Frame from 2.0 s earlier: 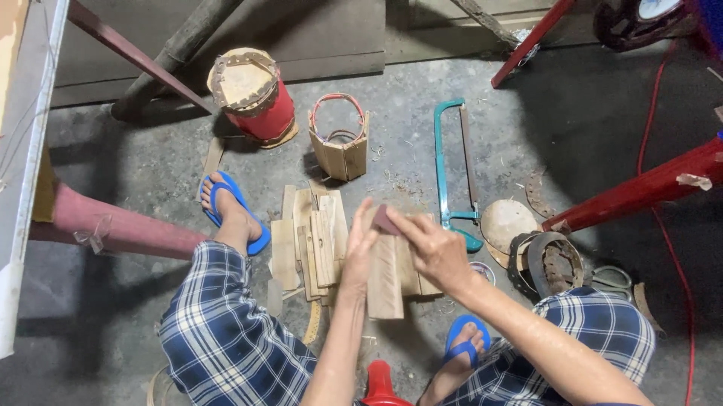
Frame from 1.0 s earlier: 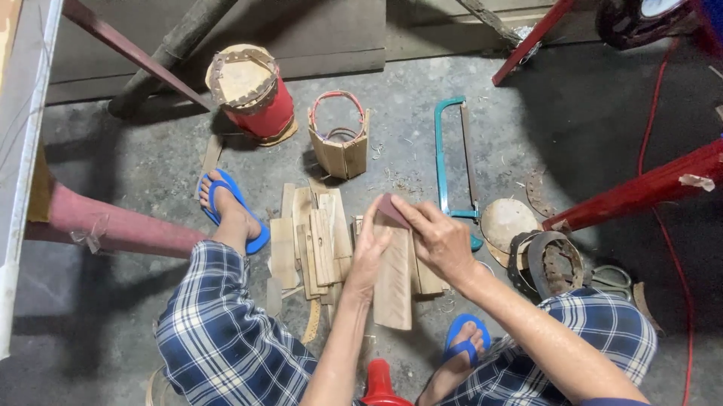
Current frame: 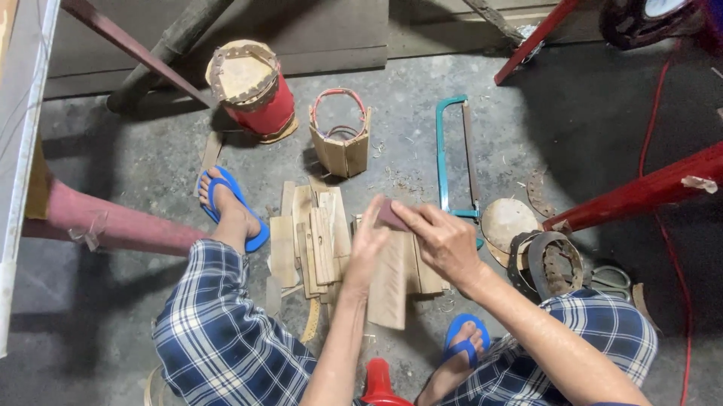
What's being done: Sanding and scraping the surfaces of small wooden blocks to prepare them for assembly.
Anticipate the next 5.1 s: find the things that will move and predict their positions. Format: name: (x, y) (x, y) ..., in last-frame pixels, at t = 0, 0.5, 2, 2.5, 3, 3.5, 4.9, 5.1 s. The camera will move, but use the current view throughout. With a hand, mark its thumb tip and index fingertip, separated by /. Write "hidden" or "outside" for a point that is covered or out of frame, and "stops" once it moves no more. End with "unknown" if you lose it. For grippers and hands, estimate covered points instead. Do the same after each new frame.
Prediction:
flat light wooden slat: (389, 273) (389, 278) (384, 273) (379, 276) (372, 274) (367, 273) (408, 212) (411, 211)
folded maroon sandpaper: (391, 213) (393, 209) (389, 209) (392, 214) (384, 218) (383, 214) (456, 149) (459, 152)
left hand: (393, 232)/(380, 196) (398, 234)/(384, 196) (384, 237)/(393, 226) (377, 240)/(388, 248) (371, 241)/(374, 255) (368, 236)/(373, 248) (336, 217)/(374, 199) (384, 228)/(377, 197)
right hand: (413, 219)/(393, 207) (419, 220)/(397, 201) (414, 221)/(390, 201) (414, 223)/(392, 203) (403, 225)/(387, 209) (406, 225)/(385, 207) (442, 169)/(449, 150) (443, 167)/(449, 155)

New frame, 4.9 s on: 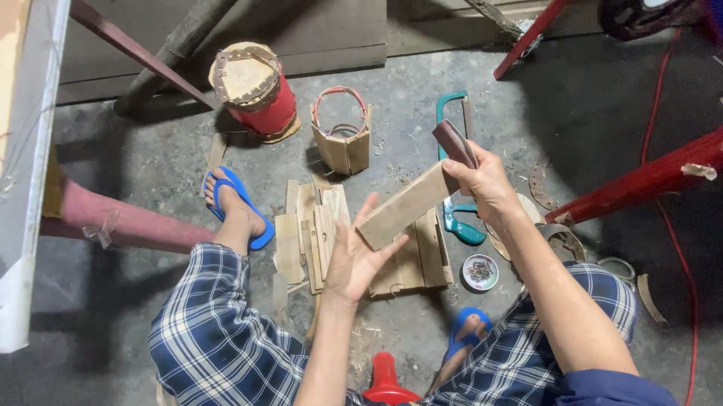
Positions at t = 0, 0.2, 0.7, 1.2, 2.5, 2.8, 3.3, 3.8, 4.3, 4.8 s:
flat light wooden slat: (407, 206) (409, 205) (413, 205) (417, 212) (388, 232) (374, 225) (325, 196) (316, 196) (326, 200) (337, 202)
folded maroon sandpaper: (453, 143) (456, 146) (457, 147) (456, 143) (408, 169) (400, 171) (380, 226) (385, 204) (410, 150) (415, 153)
left hand: (335, 212)/(373, 195) (383, 222)/(376, 192) (384, 211)/(390, 195) (414, 199)/(426, 191) (390, 199)/(379, 165) (380, 189)/(371, 153) (309, 169)/(296, 157) (297, 171)/(285, 157) (307, 174)/(296, 162) (319, 177)/(306, 163)
right hand: (440, 163)/(446, 144) (441, 161)/(447, 149) (447, 160)/(452, 152) (447, 159)/(450, 142) (431, 190)/(408, 159) (428, 188)/(405, 162) (404, 235)/(375, 221) (398, 215)/(381, 193) (408, 163)/(416, 130) (413, 166)/(421, 134)

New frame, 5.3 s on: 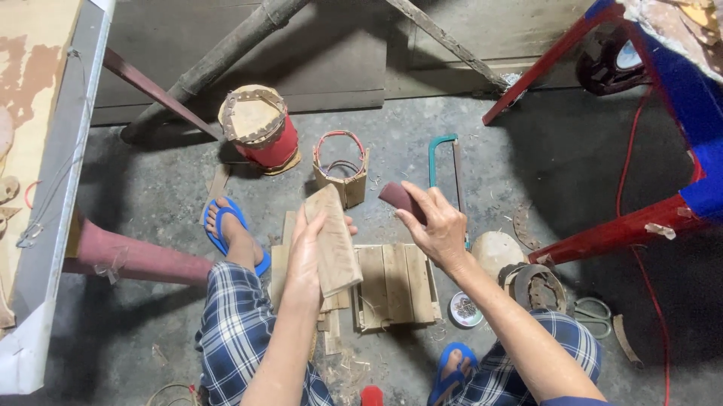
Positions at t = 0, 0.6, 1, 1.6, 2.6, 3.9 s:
flat light wooden slat: (333, 240) (354, 251) (370, 261) (366, 254) (367, 262) (361, 245)
folded maroon sandpaper: (399, 198) (400, 199) (394, 200) (386, 205) (383, 206) (374, 201)
left hand: (320, 211)/(308, 196) (348, 219)/(326, 195) (372, 224)/(357, 190) (365, 221)/(348, 191) (375, 232)/(357, 196) (364, 216)/(351, 185)
right hand: (395, 209)/(403, 184) (400, 214)/(400, 187) (397, 213)/(393, 190) (393, 221)/(388, 199) (390, 221)/(384, 200) (381, 217)/(374, 193)

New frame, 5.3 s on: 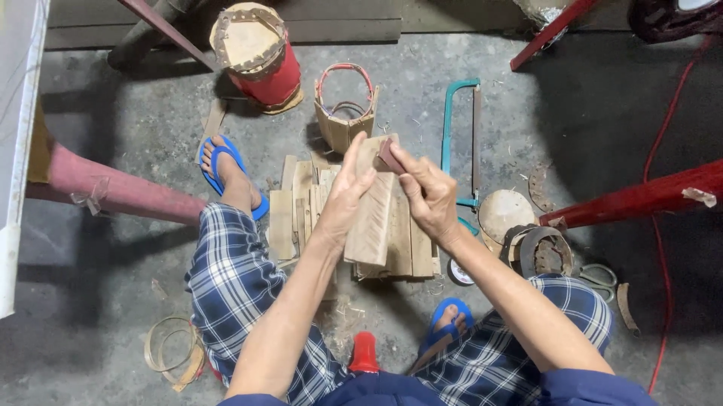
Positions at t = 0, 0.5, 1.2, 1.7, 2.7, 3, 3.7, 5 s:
flat light wooden slat: (372, 205) (368, 204) (373, 210) (374, 230) (386, 231) (380, 225) (370, 218) (393, 230)
folded maroon sandpaper: (391, 156) (384, 163) (425, 139) (390, 166) (399, 172) (393, 186) (391, 192) (412, 182)
left hand: (378, 172)/(364, 132) (366, 175)/(355, 138) (370, 179)/(355, 144) (378, 199)/(359, 163) (388, 205)/(369, 174) (377, 197)/(359, 170) (364, 194)/(351, 181) (393, 210)/(369, 179)
right hand: (400, 175)/(393, 148) (396, 183)/(387, 157) (431, 156)/(435, 126) (399, 181)/(392, 157) (407, 185)/(398, 161) (400, 204)/(394, 177) (397, 205)/(393, 184) (414, 185)/(412, 175)

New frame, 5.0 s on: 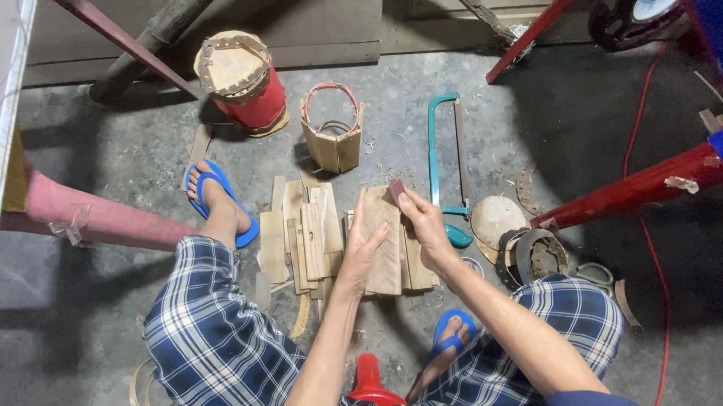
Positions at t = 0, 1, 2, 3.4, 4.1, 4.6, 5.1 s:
flat light wooden slat: (382, 240) (382, 240) (386, 246) (386, 244) (383, 266) (377, 253) (378, 249)
folded maroon sandpaper: (398, 192) (395, 184) (405, 178) (402, 174) (386, 194) (407, 179) (403, 186)
left hand: (380, 221)/(355, 191) (390, 222)/(362, 185) (393, 228)/(368, 189) (373, 218)/(382, 195) (384, 218)/(396, 214) (363, 205)/(400, 225) (356, 195)/(407, 215)
right hand: (399, 194)/(397, 185) (396, 188)/(393, 179) (408, 181)/(404, 176) (407, 176)/(396, 176) (390, 196)/(383, 208) (409, 179)/(401, 188) (405, 187)/(402, 195)

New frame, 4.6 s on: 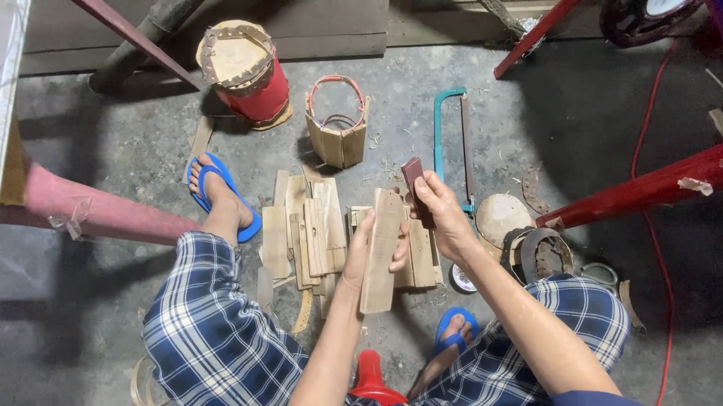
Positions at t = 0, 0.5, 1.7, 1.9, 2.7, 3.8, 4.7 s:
flat light wooden slat: (382, 250) (383, 246) (382, 260) stops
folded maroon sandpaper: (413, 176) (409, 183) (386, 200) (388, 191) (385, 201) (390, 192) (383, 207)
left hand: (368, 202)/(406, 222) (362, 191)/(413, 212) (377, 209)/(382, 197) (379, 213)/(388, 202) (376, 217)/(384, 205) (380, 211)/(390, 198) (377, 208)/(390, 197)
right hand: (416, 176)/(408, 185) (412, 183)/(407, 191) (387, 205)/(383, 188) (389, 196)/(386, 196) (387, 206)/(385, 192) (391, 197)/(389, 176) (385, 209)/(384, 189)

